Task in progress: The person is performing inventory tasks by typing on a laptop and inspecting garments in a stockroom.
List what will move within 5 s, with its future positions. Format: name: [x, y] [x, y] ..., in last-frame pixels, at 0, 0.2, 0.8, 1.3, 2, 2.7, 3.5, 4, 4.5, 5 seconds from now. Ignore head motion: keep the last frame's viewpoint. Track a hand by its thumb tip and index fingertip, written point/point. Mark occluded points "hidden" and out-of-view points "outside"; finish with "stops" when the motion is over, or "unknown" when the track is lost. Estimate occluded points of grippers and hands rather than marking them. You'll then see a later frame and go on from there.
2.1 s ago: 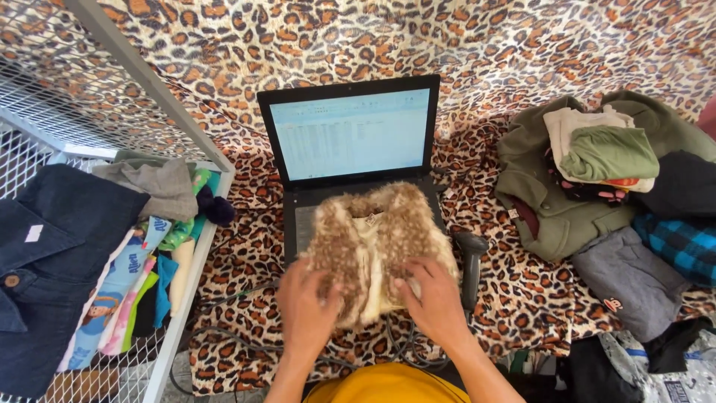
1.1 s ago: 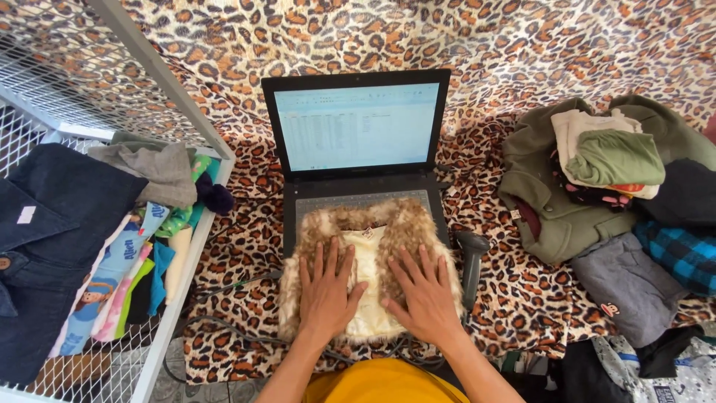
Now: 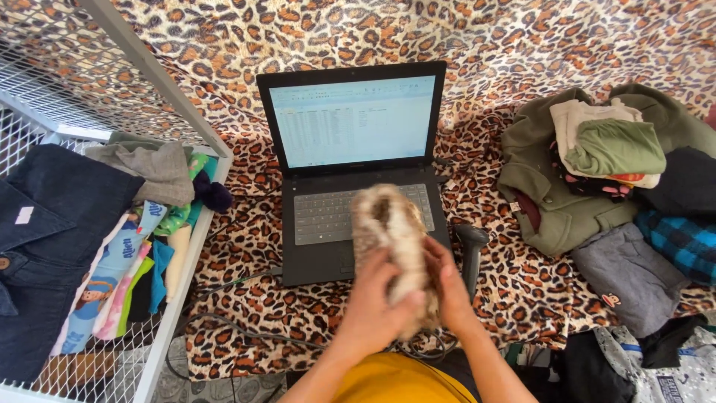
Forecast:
brown spotted faux fur vest: [394, 252] [403, 249] [394, 309] [369, 311] stops
left hand: [424, 301]/[420, 273] [426, 290]/[424, 271] [378, 313]/[357, 239] [329, 241]/[322, 244] [340, 235]/[327, 222] [341, 236]/[326, 222] [354, 242]/[353, 224] [339, 233]/[327, 220] stops
right hand: [446, 268]/[419, 240] [429, 265]/[445, 238] [397, 273]/[374, 279] [408, 238]/[417, 222] [399, 241]/[412, 216] [402, 243]/[418, 210] [370, 239]/[379, 217] [368, 242]/[377, 216] [365, 243]/[369, 219] [365, 242]/[369, 222]

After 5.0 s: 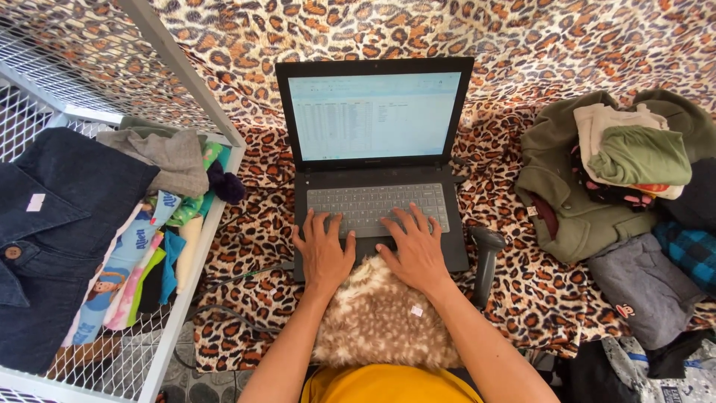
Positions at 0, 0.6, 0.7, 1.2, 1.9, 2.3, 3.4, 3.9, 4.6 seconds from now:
left hand: [351, 232]/[340, 219] [361, 235]/[341, 212] [361, 235]/[342, 210] [369, 238]/[346, 211] [355, 232]/[338, 220] [354, 232]/[336, 217] [364, 227]/[328, 203] [353, 234]/[341, 224] [352, 236]/[338, 221]
right hand: [379, 244]/[383, 222] [378, 235]/[387, 224] [367, 242]/[372, 225] [369, 250]/[378, 236] [401, 230]/[421, 204] [407, 241]/[426, 216] [411, 243]/[423, 232] [413, 244]/[430, 232] [415, 244]/[430, 231]

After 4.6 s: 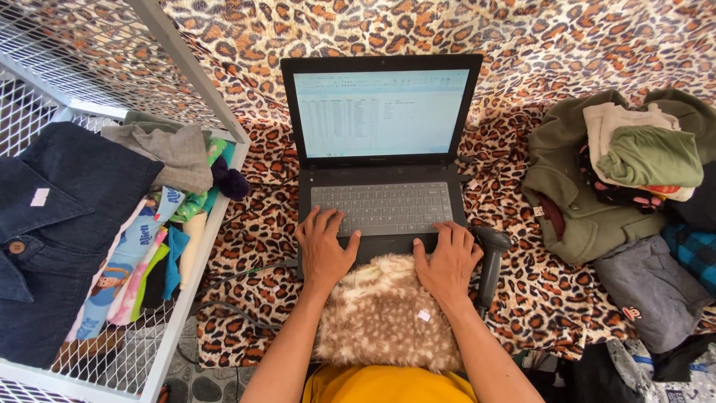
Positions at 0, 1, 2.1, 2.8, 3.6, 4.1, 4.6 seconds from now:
right hand: [420, 242]/[436, 228] [421, 240]/[435, 227] [397, 237]/[408, 218] [358, 222]/[369, 210] [376, 238]/[389, 215] [388, 231]/[402, 213] [422, 232]/[439, 214]

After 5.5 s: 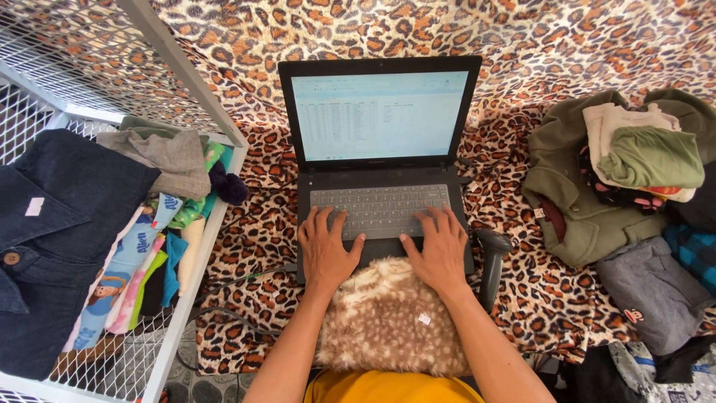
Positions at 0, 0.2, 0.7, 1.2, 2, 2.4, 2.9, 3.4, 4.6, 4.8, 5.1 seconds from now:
right hand: [403, 235]/[416, 216] [408, 240]/[424, 219] [411, 217]/[430, 193] [386, 235]/[399, 211] [422, 248]/[436, 233] [423, 249]/[435, 233] [422, 248]/[434, 232] [418, 249]/[433, 227] [418, 251]/[432, 230] [416, 251]/[432, 225] [412, 249]/[428, 223]

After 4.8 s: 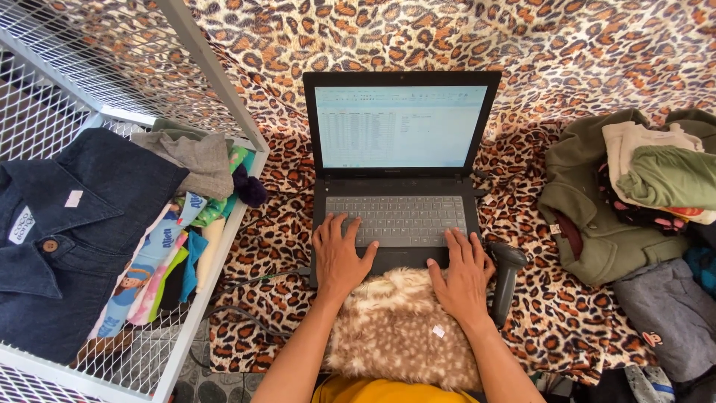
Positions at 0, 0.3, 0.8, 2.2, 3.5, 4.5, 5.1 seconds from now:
right hand: [431, 259]/[447, 234] [426, 256]/[442, 231] [399, 233]/[408, 217] [430, 253]/[446, 234] [405, 226]/[415, 203] [447, 250]/[450, 245] [443, 255]/[451, 242]

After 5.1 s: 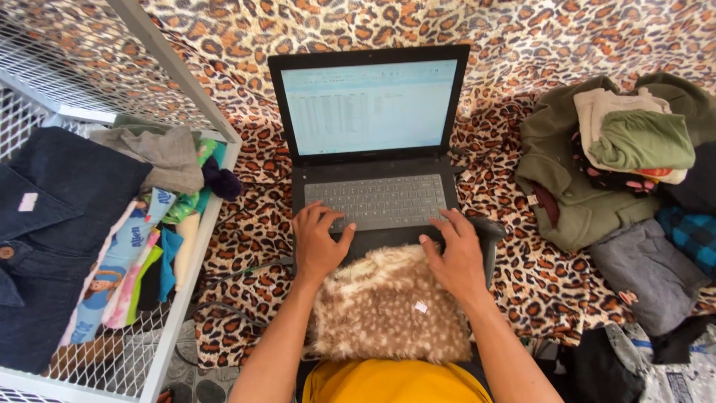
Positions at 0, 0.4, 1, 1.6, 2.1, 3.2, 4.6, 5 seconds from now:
brown spotted faux fur vest: [389, 306] [389, 306] [389, 306] [389, 306] [389, 306] [377, 222] [382, 252] [398, 291]
black handheld barcode scanner: [489, 243] [485, 250] [442, 307] [483, 247] [505, 244] stops
left hand: [352, 222]/[343, 219] [393, 286]/[391, 270] [359, 262]/[361, 254] [365, 266]/[364, 254] [377, 274]/[372, 252] [399, 281]/[376, 221] [368, 216]/[344, 203] [394, 274]/[366, 197]
right hand: [425, 235]/[432, 222] [476, 259]/[509, 237] [453, 325]/[448, 296] [474, 264]/[490, 260] [446, 279]/[464, 251] [391, 288]/[397, 230] [387, 248]/[397, 217] [412, 279]/[393, 258]

